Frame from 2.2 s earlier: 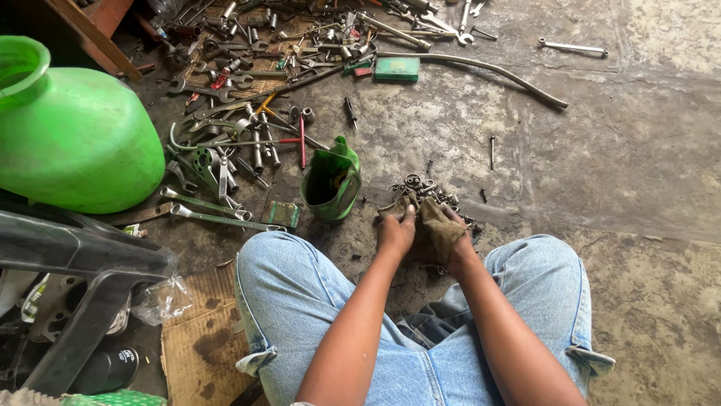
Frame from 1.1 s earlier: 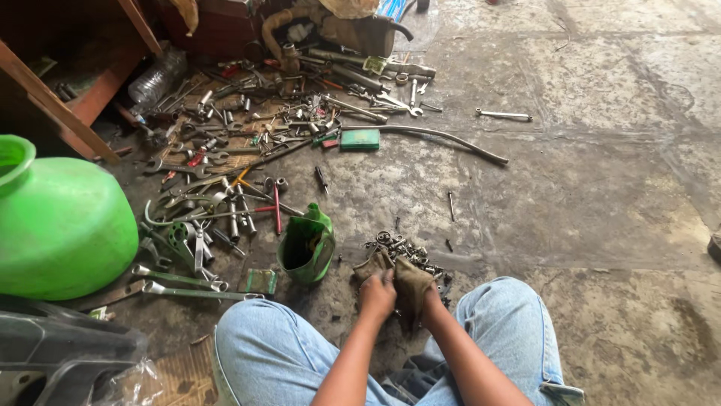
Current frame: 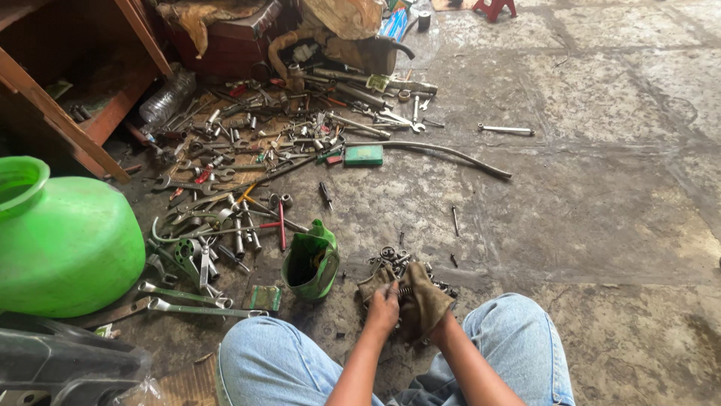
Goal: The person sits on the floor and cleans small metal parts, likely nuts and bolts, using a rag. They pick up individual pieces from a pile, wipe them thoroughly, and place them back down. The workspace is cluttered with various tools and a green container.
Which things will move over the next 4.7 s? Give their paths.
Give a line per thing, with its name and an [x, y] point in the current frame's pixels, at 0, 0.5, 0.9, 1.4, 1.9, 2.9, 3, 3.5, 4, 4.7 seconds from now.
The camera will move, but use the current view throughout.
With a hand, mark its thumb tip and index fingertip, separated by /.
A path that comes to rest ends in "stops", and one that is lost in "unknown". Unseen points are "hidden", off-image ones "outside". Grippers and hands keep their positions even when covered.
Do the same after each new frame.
dirty olive-brown rag: [421, 300] [414, 298] [417, 294] [409, 296] [408, 292] [404, 286] [405, 289] [413, 290] [408, 294] [402, 272]
small metal coil spring: [403, 291] [392, 287] [395, 274] [387, 271] hidden hidden hidden [375, 269] [300, 258] hidden
left hand: [393, 283]/[392, 286] [386, 279]/[383, 281] [379, 266]/[388, 284] [373, 263]/[384, 283] [390, 275]/[382, 274] [381, 277]/[387, 289] [381, 276]/[387, 285] [375, 263]/[378, 283] [317, 250]/[328, 261] [415, 281]/[415, 278]
right hand: [414, 269]/[404, 275] [407, 283]/[399, 286] [408, 272]/[405, 271] [405, 277]/[398, 285] [397, 288]/[390, 282] [402, 277]/[401, 274] [412, 273]/[401, 277] [416, 272]/[402, 273] [419, 270]/[411, 272] [428, 266]/[408, 264]

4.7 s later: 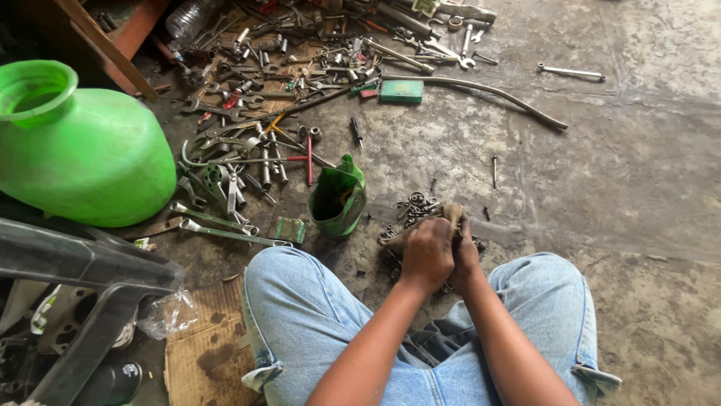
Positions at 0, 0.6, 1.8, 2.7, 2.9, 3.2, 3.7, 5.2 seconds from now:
dirty olive-brown rag: [434, 226] [453, 234] [495, 241] [491, 256] [491, 256] [493, 262] [478, 265] [441, 242]
left hand: [448, 237]/[448, 234] [514, 276]/[511, 268] [388, 209]/[390, 212] [384, 256]/[382, 249] [388, 266]/[380, 246] [389, 266]/[380, 257] [403, 235]/[393, 233] [433, 236]/[441, 244]
right hand: [462, 221]/[441, 218] [484, 245]/[478, 240] [472, 231]/[479, 224] [461, 242]/[460, 233] [459, 245]/[465, 230] [465, 244]/[462, 235] [455, 251]/[460, 233] [445, 229]/[441, 228]

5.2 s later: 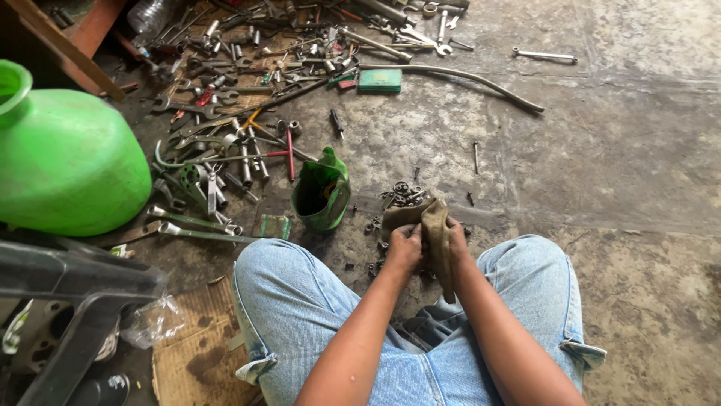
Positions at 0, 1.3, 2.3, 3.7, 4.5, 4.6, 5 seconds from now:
dirty olive-brown rag: [429, 229] [430, 241] [424, 241] [421, 236] [418, 245] stops
left hand: [422, 223]/[429, 231] [412, 213]/[416, 207] [399, 219]/[402, 221] [402, 228]/[403, 240] [391, 221]/[399, 234] stops
right hand: [432, 216]/[428, 216] [426, 218]/[411, 221] [429, 216]/[418, 220] [421, 229]/[416, 226] [427, 224]/[412, 228] stops

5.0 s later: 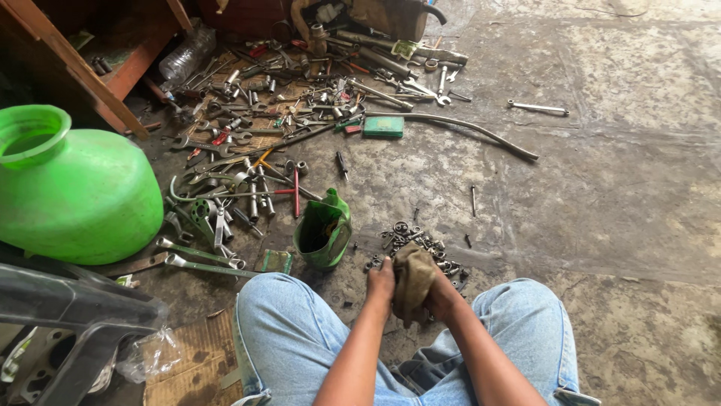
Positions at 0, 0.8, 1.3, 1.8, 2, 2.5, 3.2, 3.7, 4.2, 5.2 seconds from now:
dirty olive-brown rag: [412, 280] [413, 279] [408, 293] [423, 270] [432, 268] [430, 287] [412, 301] [408, 294] stops
left hand: [388, 258]/[398, 271] [402, 258]/[403, 259] [393, 270]/[400, 274] [384, 290]/[377, 287] [387, 293]/[384, 284] [406, 272]/[404, 274] [406, 304]/[407, 291] [410, 305]/[409, 292] [411, 309]/[404, 300] [410, 316]/[404, 307]
right hand: [420, 258]/[406, 265] [411, 267]/[407, 262] [402, 283]/[396, 275] [442, 259]/[439, 258] [460, 251]/[454, 247] [432, 267]/[422, 263] [411, 295]/[410, 285] [411, 296]/[409, 285] [415, 295]/[410, 282] [414, 298]/[409, 288]

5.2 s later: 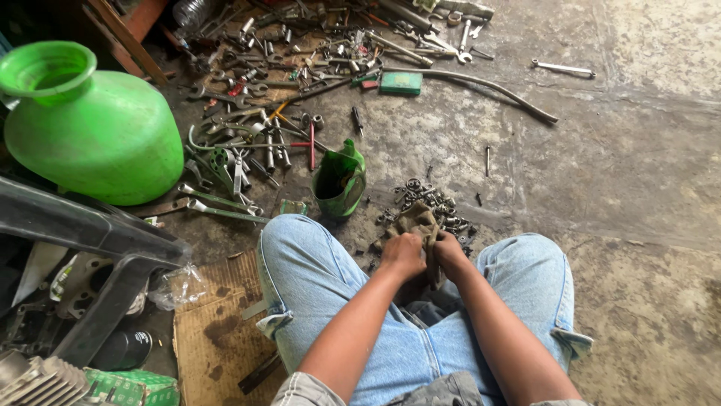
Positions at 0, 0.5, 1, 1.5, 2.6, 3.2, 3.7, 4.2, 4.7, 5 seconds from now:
dirty olive-brown rag: [419, 232] [417, 233] [425, 239] [426, 245] [415, 239] [420, 243] [426, 248] [428, 244] [425, 240] [439, 237]
slim steel bolt: hidden hidden [417, 231] hidden hidden [411, 222] [414, 223] [417, 225] [323, 188] hidden
left hand: [420, 253]/[415, 245] [422, 251]/[419, 246] [411, 235]/[412, 233] [403, 211]/[409, 206] [399, 211]/[397, 208] [409, 215]/[403, 217] [415, 216]/[409, 225] [410, 216]/[411, 228] [330, 189]/[341, 192] [377, 185]/[373, 180]
right hand: [424, 241]/[419, 233] [425, 238]/[420, 237] [435, 224]/[422, 224] [447, 215]/[426, 220] [422, 229]/[415, 220] [428, 223]/[417, 223] [438, 222]/[422, 226] [439, 220]/[434, 215] [447, 220]/[441, 218] [472, 211]/[462, 213]

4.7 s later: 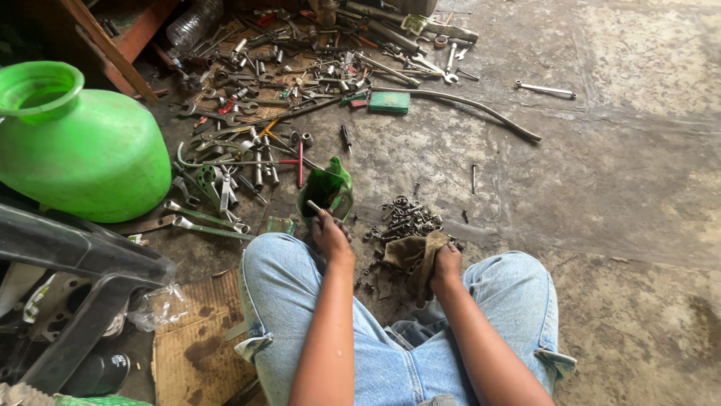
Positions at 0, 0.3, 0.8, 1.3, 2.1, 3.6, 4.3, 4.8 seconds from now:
dirty olive-brown rag: [417, 258] [430, 255] [448, 238] [439, 228] [456, 256] [446, 270] [436, 292] [430, 278]
small dark metal fastener: hidden hidden hidden hidden hidden [410, 236] [404, 253] hidden
left hand: [321, 208]/[332, 211] [367, 205]/[363, 199] [428, 257]/[433, 246] [438, 269]/[437, 252] [470, 305]/[463, 301] [407, 233]/[414, 234] [412, 256]/[411, 249] [409, 248]/[404, 243]
right hand: [438, 239]/[432, 236] [462, 230]/[452, 232] [458, 232]/[447, 223] [445, 229]/[436, 222] [419, 250]/[421, 243] [426, 243]/[421, 238] [406, 275]/[403, 247] [414, 248]/[410, 248]

